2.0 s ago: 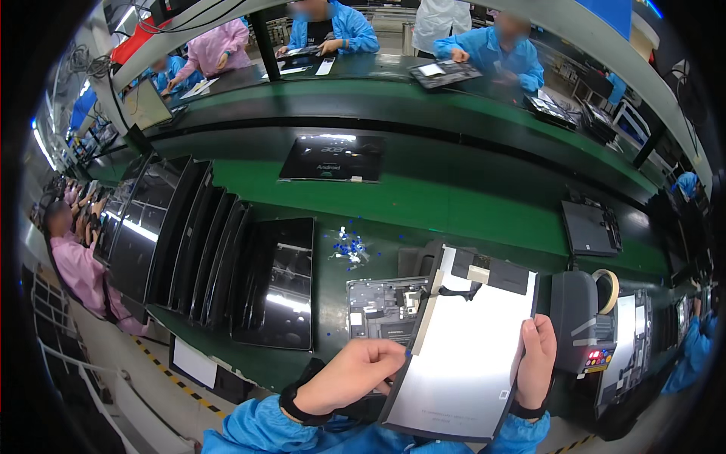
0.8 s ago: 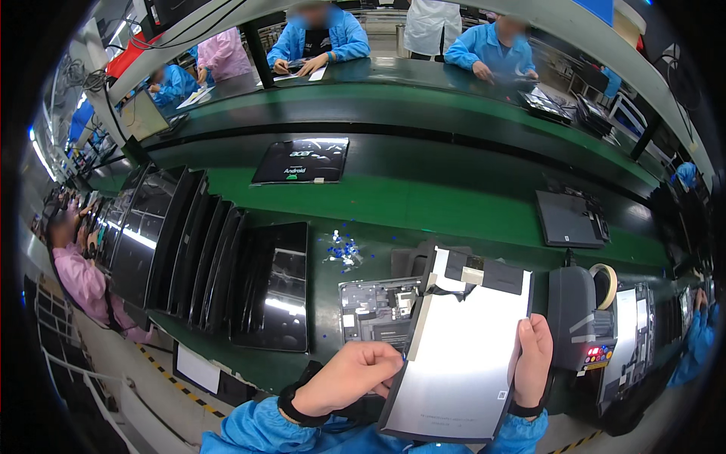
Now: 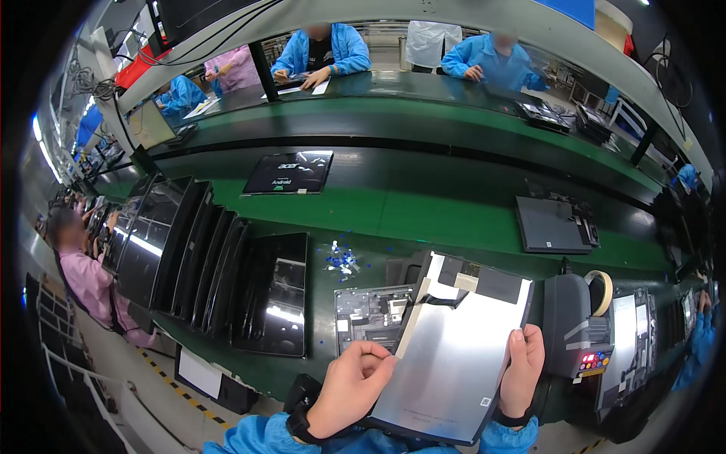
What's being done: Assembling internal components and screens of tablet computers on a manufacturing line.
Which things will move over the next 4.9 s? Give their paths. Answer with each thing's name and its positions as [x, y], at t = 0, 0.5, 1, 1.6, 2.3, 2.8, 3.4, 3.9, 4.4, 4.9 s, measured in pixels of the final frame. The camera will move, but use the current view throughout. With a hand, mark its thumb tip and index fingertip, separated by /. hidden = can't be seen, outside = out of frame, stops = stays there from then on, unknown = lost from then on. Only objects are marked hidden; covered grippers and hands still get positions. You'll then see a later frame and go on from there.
tablet screen panel with black glass front and silver back: [451, 350] [452, 349] [455, 349] [455, 349] [451, 347] [448, 364] [480, 329] [473, 289] [444, 321] [436, 338]
left hand: [391, 362]/[381, 358] [390, 361]/[391, 358] [393, 357]/[394, 353] [393, 357]/[387, 354] [329, 259]/[325, 253] [350, 429]/[390, 388] [392, 258]/[411, 249] [364, 203]/[365, 197] [338, 322]/[339, 328] [365, 333]/[353, 337]
right hand: [520, 332]/[517, 329] [520, 332]/[517, 330] [521, 333]/[518, 332] [521, 332]/[519, 329] [516, 329]/[511, 329] [519, 336]/[509, 329] [613, 349]/[599, 319] [550, 290]/[550, 293] [521, 324]/[514, 320] [519, 350]/[504, 356]

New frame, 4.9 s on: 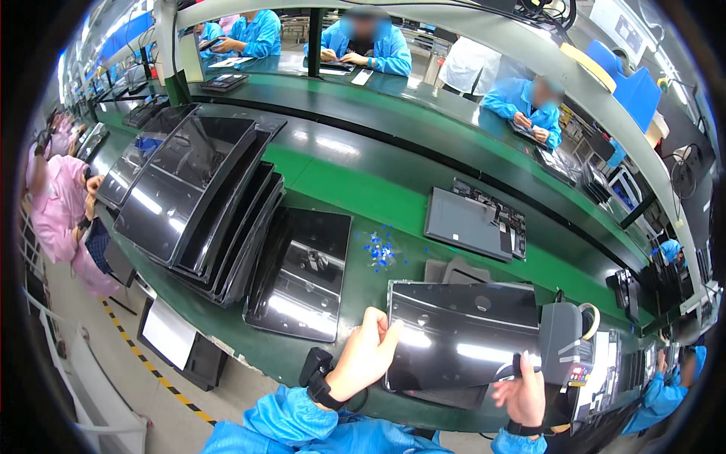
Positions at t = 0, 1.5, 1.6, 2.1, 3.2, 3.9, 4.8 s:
tablet screen panel with black glass front and silver back: [463, 337] [457, 336] [458, 334] [458, 339] [461, 341] [465, 337] [478, 338]
left hand: [400, 325]/[386, 328] [458, 269]/[447, 265] [466, 259]/[456, 265] [463, 285]/[454, 284] [471, 258]/[456, 264] [479, 257]/[473, 263] [506, 251]/[506, 233]
right hand: [527, 355]/[510, 361] [515, 284]/[512, 297] [511, 281]/[508, 294] [516, 313]/[511, 319] [519, 311]/[507, 307] [533, 296]/[514, 298] [543, 293]/[528, 294]

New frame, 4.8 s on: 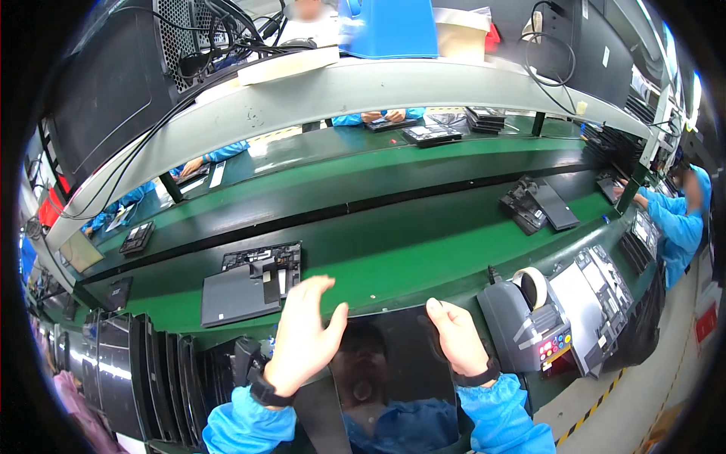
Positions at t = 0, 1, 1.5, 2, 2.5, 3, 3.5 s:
tablet screen panel with black glass front and silver back: [395, 380] [400, 385] [400, 383] [400, 385] [405, 385] [403, 363] [403, 363]
tablet chassis with loose silver-backed screen: [250, 285] [250, 285] [250, 285] [250, 285] [250, 285] [199, 294] [211, 285]
small piece of beige tape: hidden [544, 364] [458, 333] [443, 328] stops
left hand: [341, 303]/[330, 284] [377, 315]/[374, 313] [371, 313]/[369, 314] [382, 315]/[376, 311] [390, 308]/[377, 302] [218, 302]/[219, 302] [193, 295]/[199, 299]
right hand: [433, 304]/[419, 313] [548, 364]/[537, 368] [463, 337]/[463, 344] [445, 324]/[460, 326] [448, 325]/[457, 315] [472, 333]/[468, 336] [452, 342]/[448, 342]

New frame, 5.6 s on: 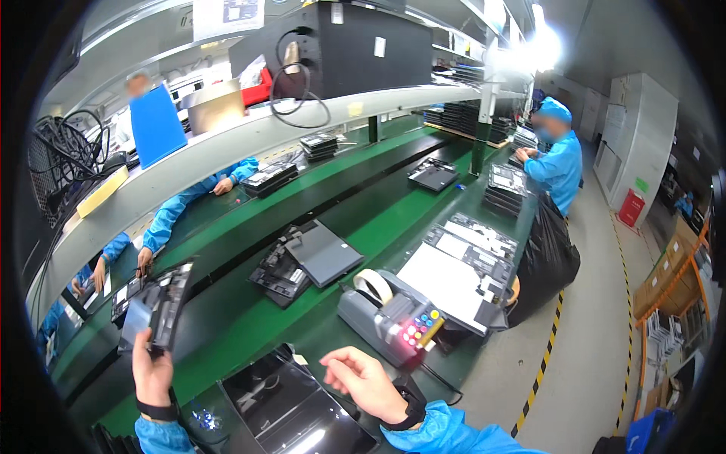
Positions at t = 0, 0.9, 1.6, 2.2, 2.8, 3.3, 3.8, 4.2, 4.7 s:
tablet chassis with loose silver-backed screen: [157, 309] [429, 286] [451, 273] [465, 276] [456, 272] stops
tablet chassis with loose silver-backed screen: [306, 261] [306, 261] [306, 261] [258, 275] [242, 277] [176, 288] [196, 358] [321, 371] [484, 259]
left hand: [143, 331]/[147, 325] [462, 337]/[428, 310] [202, 314]/[196, 314] [222, 285]/[229, 290] [208, 296]/[215, 301] [167, 293]/[164, 291] [176, 374]/[169, 365] [219, 412]/[216, 387] [233, 436]/[223, 413]
right hand: [332, 365]/[322, 361] [484, 324]/[481, 309] [493, 283]/[488, 276] [506, 292]/[521, 310] [291, 277]/[305, 259] [255, 270]/[261, 290] [278, 338]/[274, 344] [360, 346]/[346, 344] [517, 255]/[506, 251]

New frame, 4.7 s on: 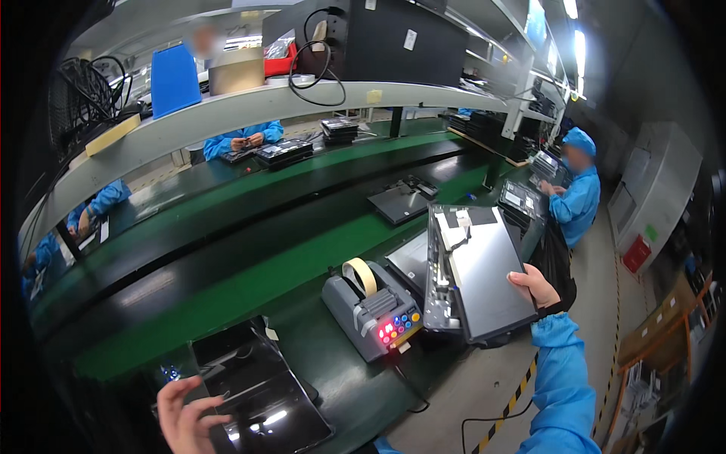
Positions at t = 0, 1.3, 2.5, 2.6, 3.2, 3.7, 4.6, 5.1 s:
tablet screen panel with black glass front and silver back: [259, 392] [259, 392] [256, 394] [256, 394] [255, 395] [257, 397] [260, 384] [211, 394]
tablet chassis with loose silver-backed screen: [479, 272] [455, 270] stops
left hand: [189, 402]/[185, 377] [254, 335]/[244, 311] [262, 347]/[260, 330] [264, 348]/[264, 336] [274, 365]/[269, 338] [277, 370]/[259, 333] [177, 432]/[168, 414] [153, 410]/[137, 391]
right hand: [513, 275]/[502, 269] [311, 333]/[311, 327] [288, 333]/[295, 333] [296, 330]/[302, 329] [278, 344]/[276, 336] [272, 329]/[287, 339] [283, 318]/[283, 328] [295, 402]/[297, 411]

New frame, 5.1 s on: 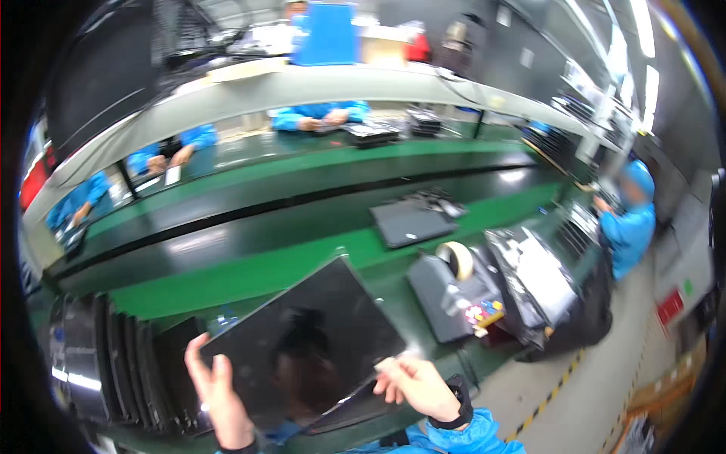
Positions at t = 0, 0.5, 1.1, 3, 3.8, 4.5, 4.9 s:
tablet screen panel with black glass front and silver back: [304, 350] [322, 371] [342, 408] [241, 259] [215, 262] stops
tablet chassis with loose silver-backed screen: [415, 218] [415, 218] [415, 218] [415, 218] [363, 228] [348, 236] [348, 236]
stack of dark gray foam sheets: [352, 409] [352, 409] [352, 409] [352, 409] [352, 409] [329, 362] [324, 368]
small piece of beige tape: [481, 331] [490, 331] [296, 370] hidden hidden hidden hidden
left hand: [223, 359]/[205, 336] [254, 372]/[233, 347] [296, 389]/[277, 359] [203, 248]/[198, 244] [323, 230]/[326, 235] [295, 400]/[283, 394] [301, 377]/[300, 374]
right hand: [385, 367]/[380, 377] [492, 332]/[487, 338] [316, 376]/[324, 356] [421, 371]/[420, 371] [422, 369]/[420, 371] [360, 298]/[369, 288] [356, 381]/[372, 357]

